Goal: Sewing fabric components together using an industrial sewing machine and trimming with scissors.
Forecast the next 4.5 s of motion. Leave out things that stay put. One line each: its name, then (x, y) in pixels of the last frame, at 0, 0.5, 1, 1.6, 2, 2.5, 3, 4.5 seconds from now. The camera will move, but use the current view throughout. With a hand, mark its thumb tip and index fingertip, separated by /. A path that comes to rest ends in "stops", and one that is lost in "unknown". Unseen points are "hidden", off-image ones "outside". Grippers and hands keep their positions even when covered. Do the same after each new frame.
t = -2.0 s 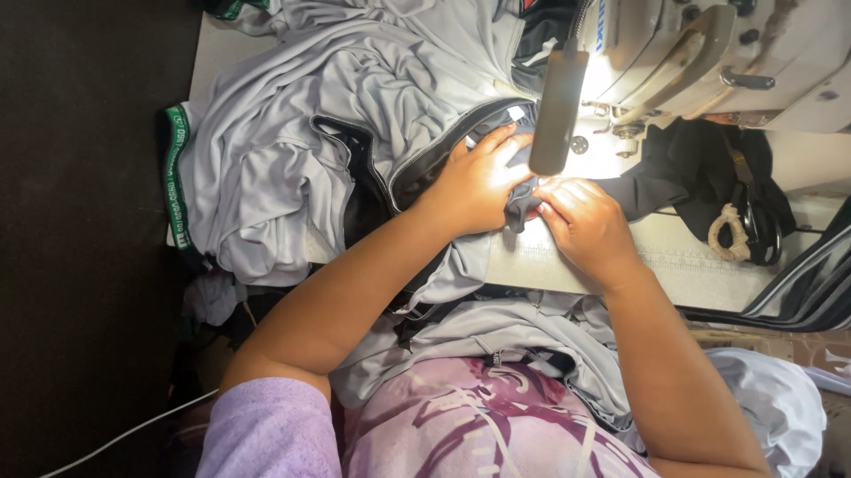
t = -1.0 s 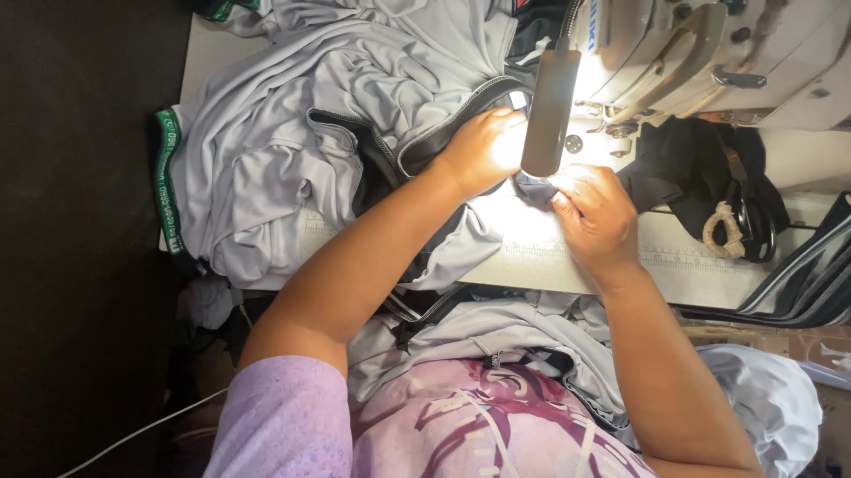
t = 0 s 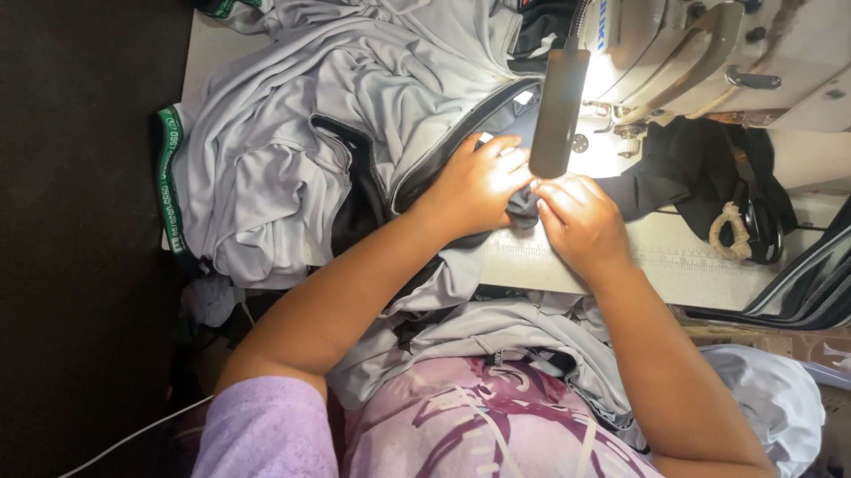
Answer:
light grey and black garment with green cuffs: (368, 122) (367, 121) (365, 123) (360, 122) (354, 129) (354, 140) stops
left hand: (511, 206)/(528, 178) (521, 196)/(528, 181) (512, 218)/(531, 177) (518, 214)/(518, 144) (352, 216)/(332, 121) (524, 183)/(517, 161) (525, 156)/(505, 150) (502, 252)/(529, 228)
right hand: (537, 196)/(534, 191) (539, 199)/(537, 196) (538, 192)/(536, 186) (549, 167)/(552, 158) (482, 205)/(477, 206) (593, 184)/(591, 185) (584, 184)/(584, 168) (525, 243)/(529, 239)

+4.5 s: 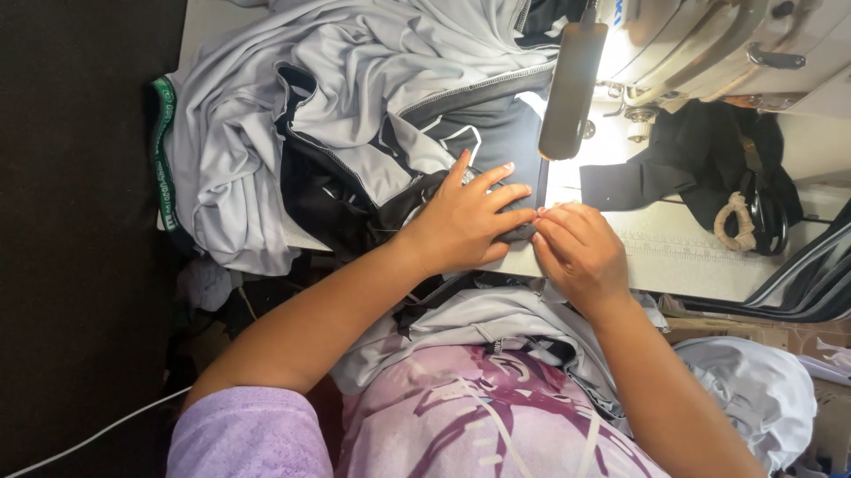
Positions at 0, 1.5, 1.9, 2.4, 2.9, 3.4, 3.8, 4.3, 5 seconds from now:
left hand: (505, 238)/(534, 213) (508, 174)/(506, 154) (528, 170)/(528, 127) (553, 169)/(529, 143) (510, 148)/(513, 141) (512, 147)/(513, 134) (490, 125)/(510, 116) (495, 117)/(497, 139) (530, 204)/(524, 167)
right hand: (530, 229)/(534, 225) (570, 177)/(578, 175) (610, 173)/(605, 161) (594, 192)/(578, 189) (605, 160)/(598, 150) (607, 156)/(604, 147) (602, 159)/(596, 150) (589, 154)/(580, 137) (553, 207)/(556, 206)

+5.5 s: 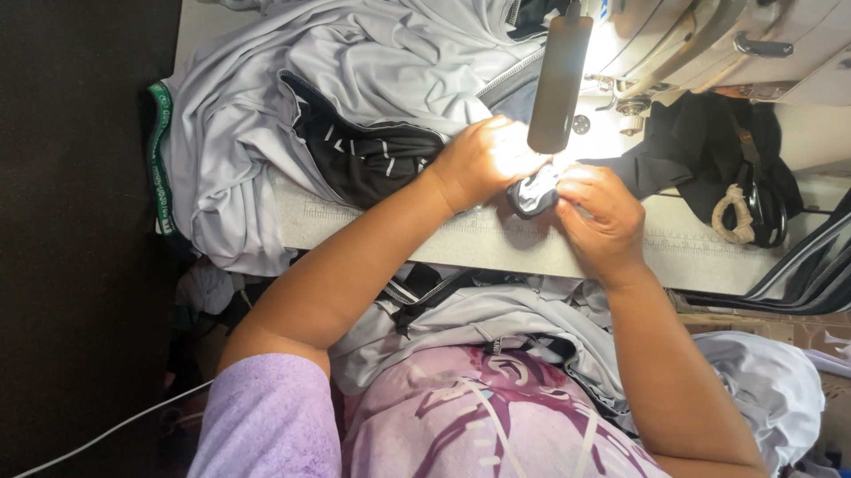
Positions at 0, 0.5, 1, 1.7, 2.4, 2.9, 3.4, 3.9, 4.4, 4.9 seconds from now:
left hand: (553, 154)/(537, 158) (550, 142)/(541, 145) (525, 187)/(522, 188) (517, 157)/(531, 154) (464, 164)/(470, 156) (504, 156)/(530, 106) (502, 127)/(514, 119) (522, 125)/(535, 95) (517, 129)/(522, 122) (551, 158)/(537, 162)
right hand: (552, 190)/(557, 194) (564, 188)/(563, 189) (534, 212)/(536, 208) (540, 169)/(542, 168) (534, 168)/(540, 135) (580, 160)/(576, 155) (603, 143)/(598, 135) (608, 145)/(608, 135) (583, 153)/(572, 132) (544, 185)/(543, 184)

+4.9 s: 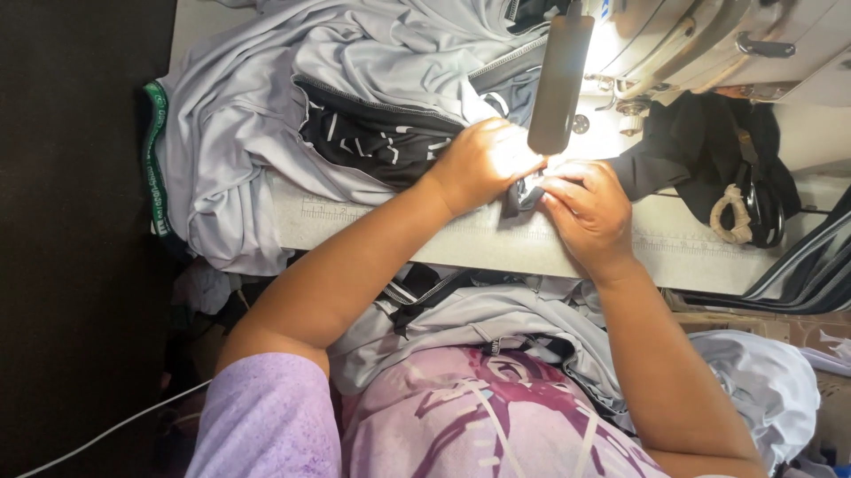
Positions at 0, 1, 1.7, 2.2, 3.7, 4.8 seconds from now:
left hand: (550, 160)/(535, 163) (521, 192)/(530, 167) (513, 169)/(530, 134) (450, 200)/(432, 204) (505, 128)/(494, 123) (546, 131)/(512, 132)
right hand: (542, 187)/(542, 185) (531, 182)/(531, 180) (552, 146)/(543, 145) (504, 185)/(492, 150) (619, 151)/(597, 131) (589, 150)/(573, 121)

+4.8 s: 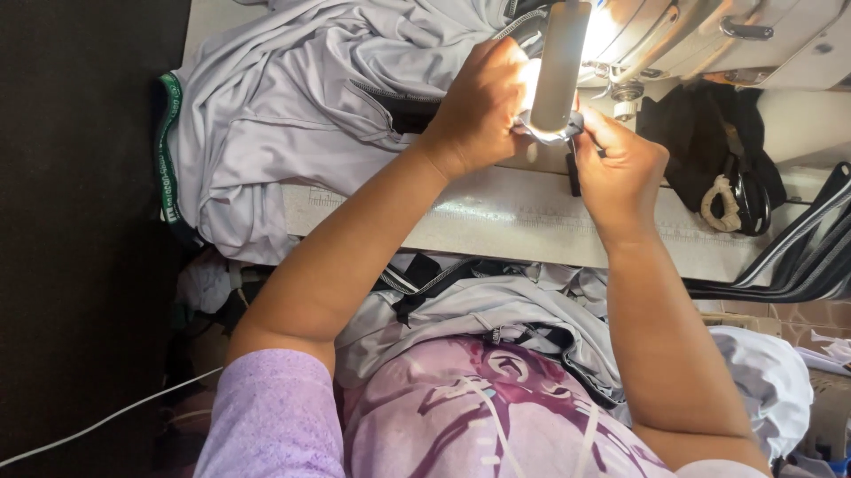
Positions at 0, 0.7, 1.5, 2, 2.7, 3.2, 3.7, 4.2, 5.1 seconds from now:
left hand: (548, 112)/(515, 113) (457, 165)/(457, 155) (531, 230)/(548, 169) (552, 134)/(535, 133) (528, 177)/(539, 173) (528, 240)/(544, 172) (513, 233)/(535, 173) (520, 201)/(530, 145) (511, 156)/(515, 97)
right hand: (587, 132)/(572, 104) (522, 213)/(521, 208) (535, 202)/(536, 197) (539, 186)/(546, 188) (533, 208)/(532, 206) (527, 213)/(528, 212) (528, 215)/(529, 212) (533, 178)/(531, 178) (531, 139)/(534, 139)

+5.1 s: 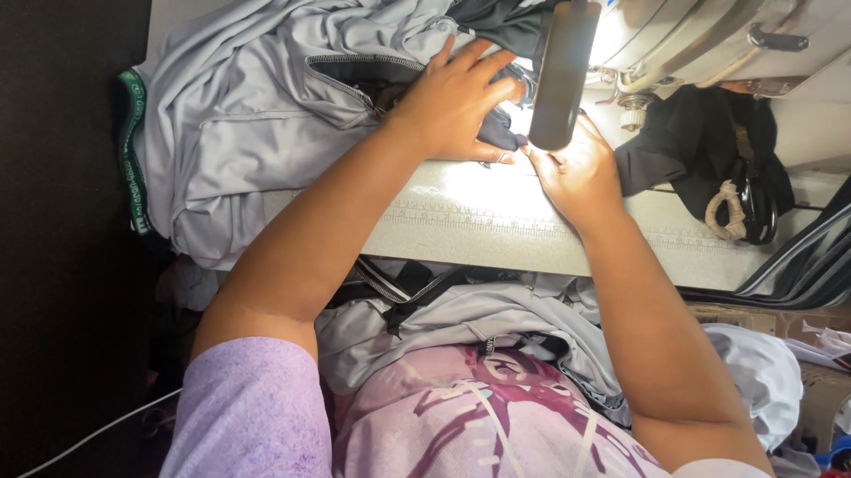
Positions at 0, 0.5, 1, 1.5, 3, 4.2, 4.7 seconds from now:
left hand: (508, 161)/(513, 98) (475, 161)/(465, 149) (543, 143)/(553, 100) (508, 112)/(519, 96) (507, 204)/(527, 172) (475, 171)/(500, 127) (525, 142)/(529, 118)
right hand: (529, 144)/(533, 144) (493, 156)/(499, 131) (582, 143)/(585, 138) (565, 150)/(573, 139) (529, 191)/(532, 187) (521, 161)/(524, 161) (601, 148)/(603, 154)

